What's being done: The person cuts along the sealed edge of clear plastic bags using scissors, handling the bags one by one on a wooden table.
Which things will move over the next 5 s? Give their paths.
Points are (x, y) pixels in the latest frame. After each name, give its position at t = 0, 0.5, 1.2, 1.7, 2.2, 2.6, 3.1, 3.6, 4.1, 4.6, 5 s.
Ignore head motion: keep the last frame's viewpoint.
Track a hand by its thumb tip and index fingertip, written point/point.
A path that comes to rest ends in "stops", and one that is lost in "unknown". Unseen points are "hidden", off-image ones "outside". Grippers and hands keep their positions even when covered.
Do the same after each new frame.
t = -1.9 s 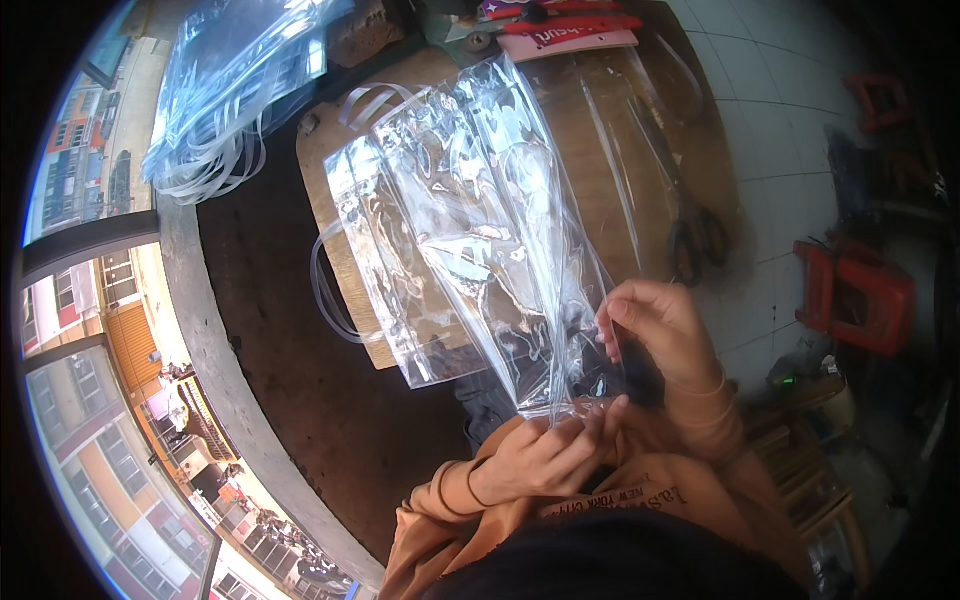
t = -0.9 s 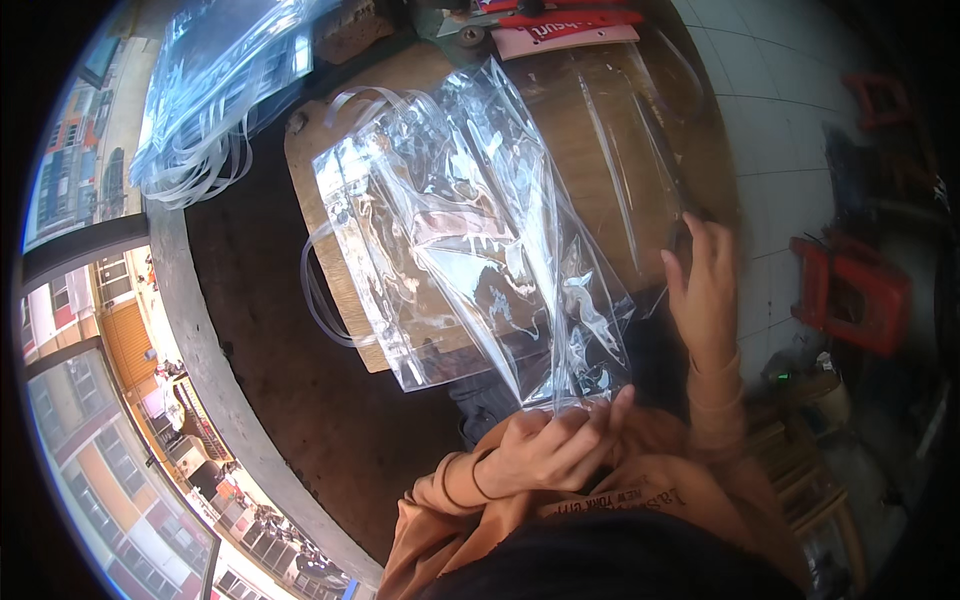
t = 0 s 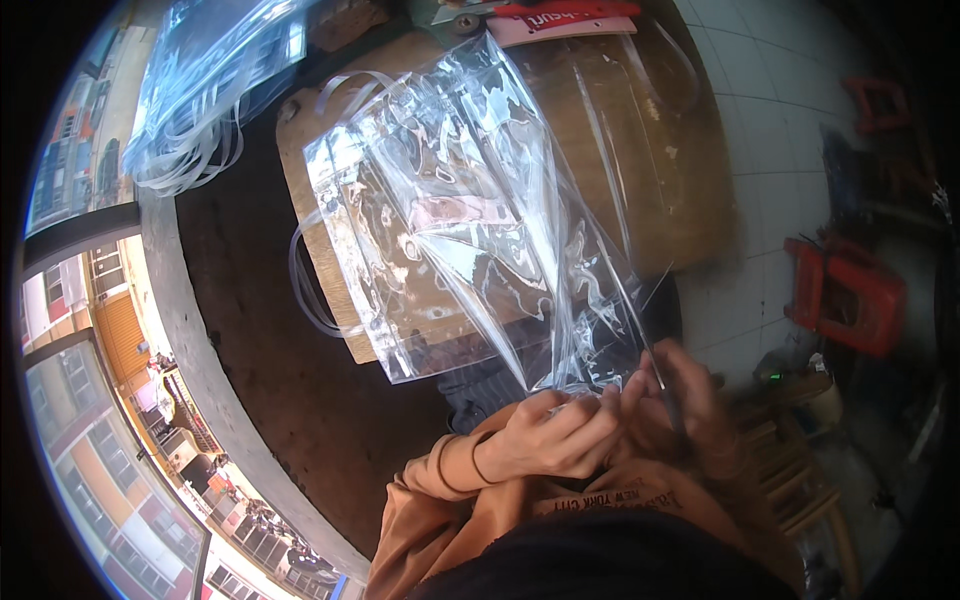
left hand: (595, 411)/(637, 379) (598, 413)/(640, 380) (603, 417)/(645, 383) (606, 423)/(644, 393) (617, 419)/(645, 391) (612, 417)/(643, 390) (606, 429)/(644, 397) (610, 428)/(644, 401) (611, 432)/(644, 406) stops
right hand: (632, 407)/(643, 362) (625, 384)/(628, 354) (631, 372)/(630, 352) (630, 390)/(635, 352) (621, 385)/(626, 357) (618, 385)/(624, 354) (631, 391)/(626, 346) (623, 390)/(625, 346) (622, 391)/(623, 348) (618, 394)/(622, 349) (631, 395)/(622, 353)

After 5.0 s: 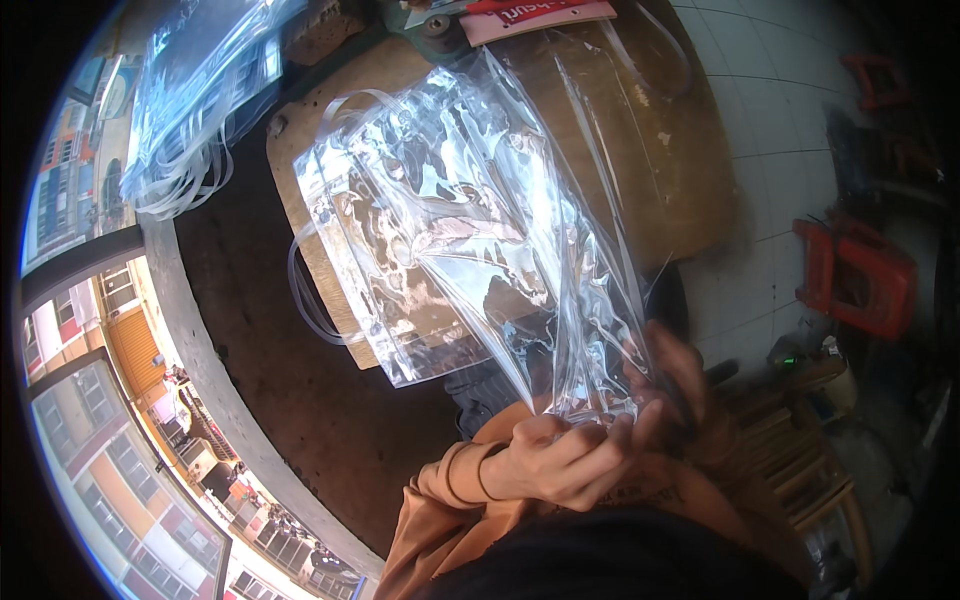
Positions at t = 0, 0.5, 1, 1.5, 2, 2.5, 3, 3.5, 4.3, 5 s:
black-handled scissors: (642, 330) (639, 330) (639, 329) (636, 327) (639, 326) (694, 245) (664, 167) stops
clear plastic bag with handles: (507, 237) (506, 239) (506, 239) (504, 240) (506, 243) (501, 246) (494, 242) (494, 241) (516, 259) (517, 229)
left hand: (619, 432)/(645, 409) (614, 436)/(647, 412) (615, 439)/(645, 414) (597, 454)/(642, 415) (594, 454)/(646, 415) (592, 453)/(636, 421) (577, 458)/(624, 431) (582, 461)/(629, 433) (582, 463)/(635, 459) (630, 443)/(627, 370)
right hand: (633, 391)/(624, 348) (630, 389)/(620, 342) (623, 385)/(624, 336) (614, 396)/(623, 341) (621, 396)/(624, 338) (669, 318)/(697, 266) (675, 221)/(689, 186) (628, 313)/(622, 310) (636, 217)/(643, 216) (608, 303)/(593, 308)

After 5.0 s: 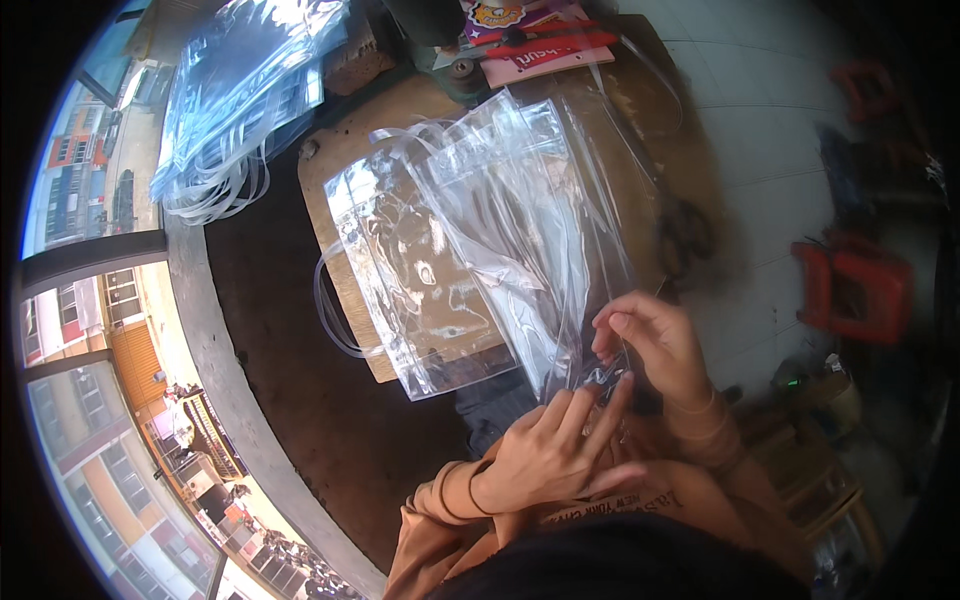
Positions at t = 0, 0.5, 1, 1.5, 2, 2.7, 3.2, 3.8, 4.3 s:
black-handled scissors: (663, 192) (663, 192) (663, 192) (657, 190) (688, 219) (664, 353) (656, 359) (646, 363) (644, 362)
clear plastic bag with handles: (528, 252) (528, 266) (525, 308) (512, 318) (506, 295) (510, 322) (515, 321) stops
left hand: (635, 448)/(629, 377) (562, 304)/(562, 290) (567, 280)/(557, 266) (577, 307)/(573, 292) (611, 420)/(641, 366) (583, 392)/(595, 388) (593, 404)/(603, 402) stops
right hand: (610, 317)/(597, 323) (597, 323)/(583, 319) (610, 317)/(603, 317) (671, 248)/(677, 223) (700, 277)/(707, 220) (690, 370)/(654, 378) (681, 412)/(654, 390) (679, 436)/(651, 388) (669, 431)/(648, 391)

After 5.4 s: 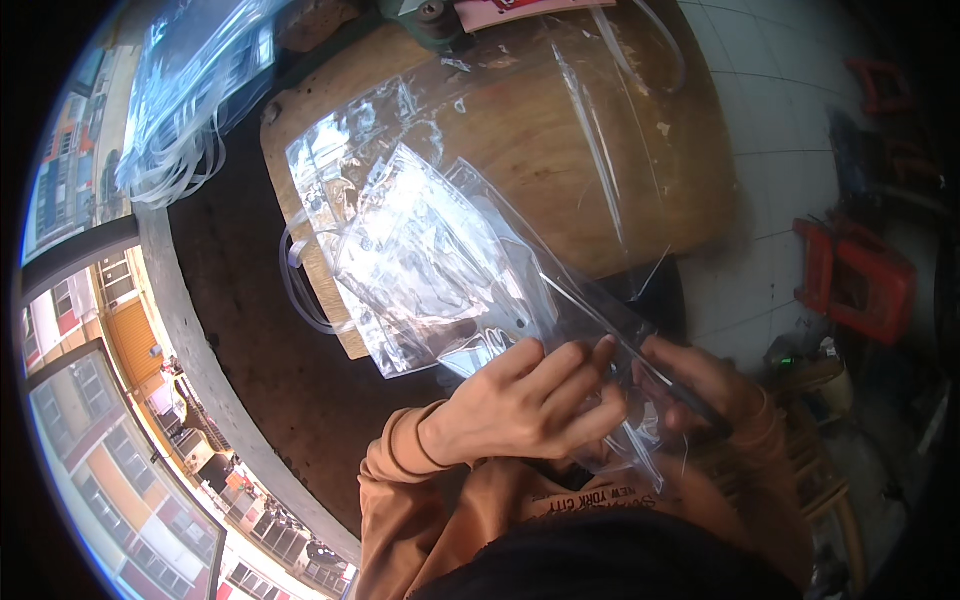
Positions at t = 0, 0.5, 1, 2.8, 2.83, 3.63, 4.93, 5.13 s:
black-handled scissors: (634, 351) (633, 348) (632, 346) (644, 316) (658, 293) (667, 156) stops
clear plastic bag with handles: (492, 297) (487, 297) (486, 298) (485, 304) (485, 303) (483, 298) (437, 317) (446, 283)
left hand: (578, 383)/(588, 389) (575, 387)/(587, 392) (581, 382)/(581, 394) (576, 388)/(577, 406) (576, 389)/(575, 408) (574, 398)/(569, 418) (497, 451)/(519, 469) (497, 400)/(506, 404)
right hand: (660, 431)/(639, 375) (671, 423)/(636, 379) (673, 435)/(638, 381) (658, 401)/(640, 328) (658, 371)/(653, 302) (628, 355)/(611, 340) (642, 271)/(660, 241) (625, 265)/(625, 221)

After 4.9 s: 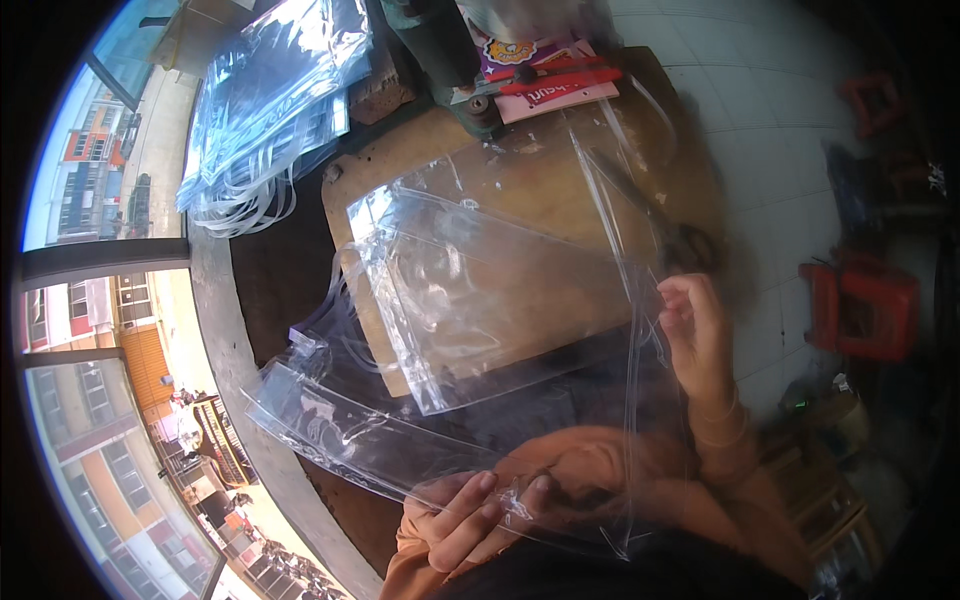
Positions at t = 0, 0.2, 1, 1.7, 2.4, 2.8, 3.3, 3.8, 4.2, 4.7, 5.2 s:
black-handled scissors: (660, 219) (660, 219) (684, 244) (665, 263) (621, 237) (612, 236) (648, 249) stops
clear plastic bag with handles: (480, 352) (483, 331) (491, 264) (491, 264) (491, 264) (491, 264) hidden hidden hidden hidden hidden
clear plastic bag with handles: (282, 90) (282, 90) (282, 90) (265, 69) (265, 29) (106, 235) (498, 257) (498, 270) (493, 281) (504, 284) (478, 282)
left hand: (524, 472)/(545, 483) (521, 439)/(530, 441) (397, 216)/(381, 180) (360, 57)/(324, 63) (234, 71)/(247, 58) (70, 360)/(54, 357) (637, 388)/(627, 365) (613, 368)/(608, 345) (622, 376)/(641, 339) (432, 340)/(363, 313) (344, 362)/(332, 362)
right hand: (643, 318)/(659, 293) (630, 315)/(629, 278) (686, 273)/(704, 233) (671, 287)/(677, 238) (633, 278)/(645, 234) (629, 277)/(645, 236) (644, 325)/(619, 279) (660, 293)/(625, 285) (654, 301)/(625, 306) (646, 302)/(633, 279) (604, 333)/(619, 250)

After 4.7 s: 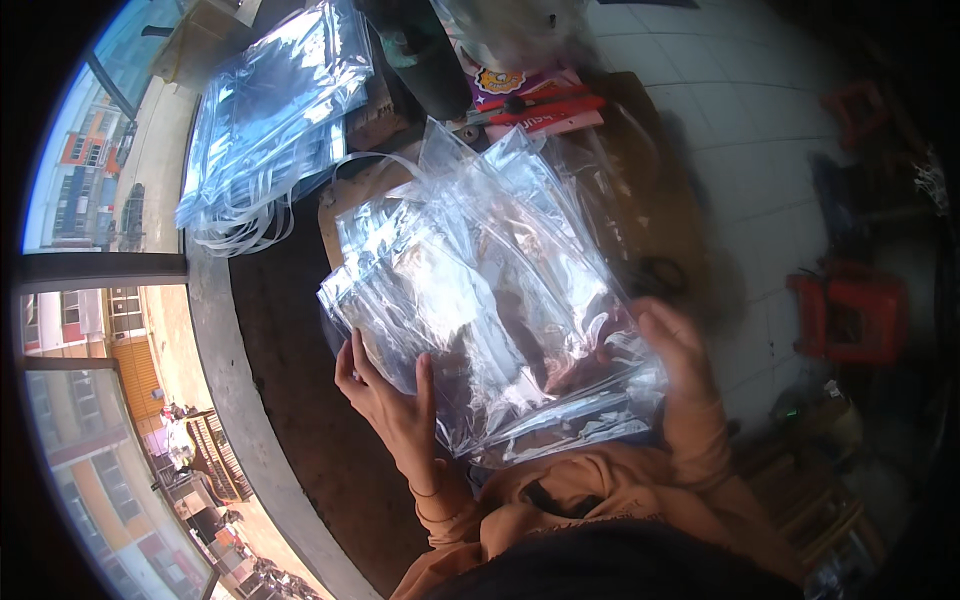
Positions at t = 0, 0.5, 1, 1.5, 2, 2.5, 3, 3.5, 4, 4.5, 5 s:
black-handled scissors: (636, 270) (636, 270) (636, 270) (636, 270) (636, 270) (636, 270) (636, 270) (636, 270) (636, 270) (638, 277) (670, 406)
clear plastic bag with handles: (495, 307) (469, 306) (474, 296) (496, 290) (495, 305) (494, 316) (474, 315) (435, 342) (478, 307) stops
left hand: (427, 361)/(361, 334) (342, 380)/(330, 380) (108, 382)/(104, 389) (351, 295)/(320, 251) (478, 434)/(437, 396) (441, 458)/(407, 434) (507, 461)/(425, 436) (439, 470)/(393, 455) (603, 406)/(603, 383) (601, 404)/(611, 390) (615, 407)/(626, 390)
right hand: (631, 323)/(618, 301) (591, 353)/(605, 273) (600, 334)/(608, 279) (632, 311)/(633, 303) (654, 351)/(655, 336) (652, 361)/(650, 359) (647, 361)/(643, 362) (598, 379)/(590, 380) (632, 349)/(626, 336) (671, 324)/(663, 273) (667, 491)/(667, 449)

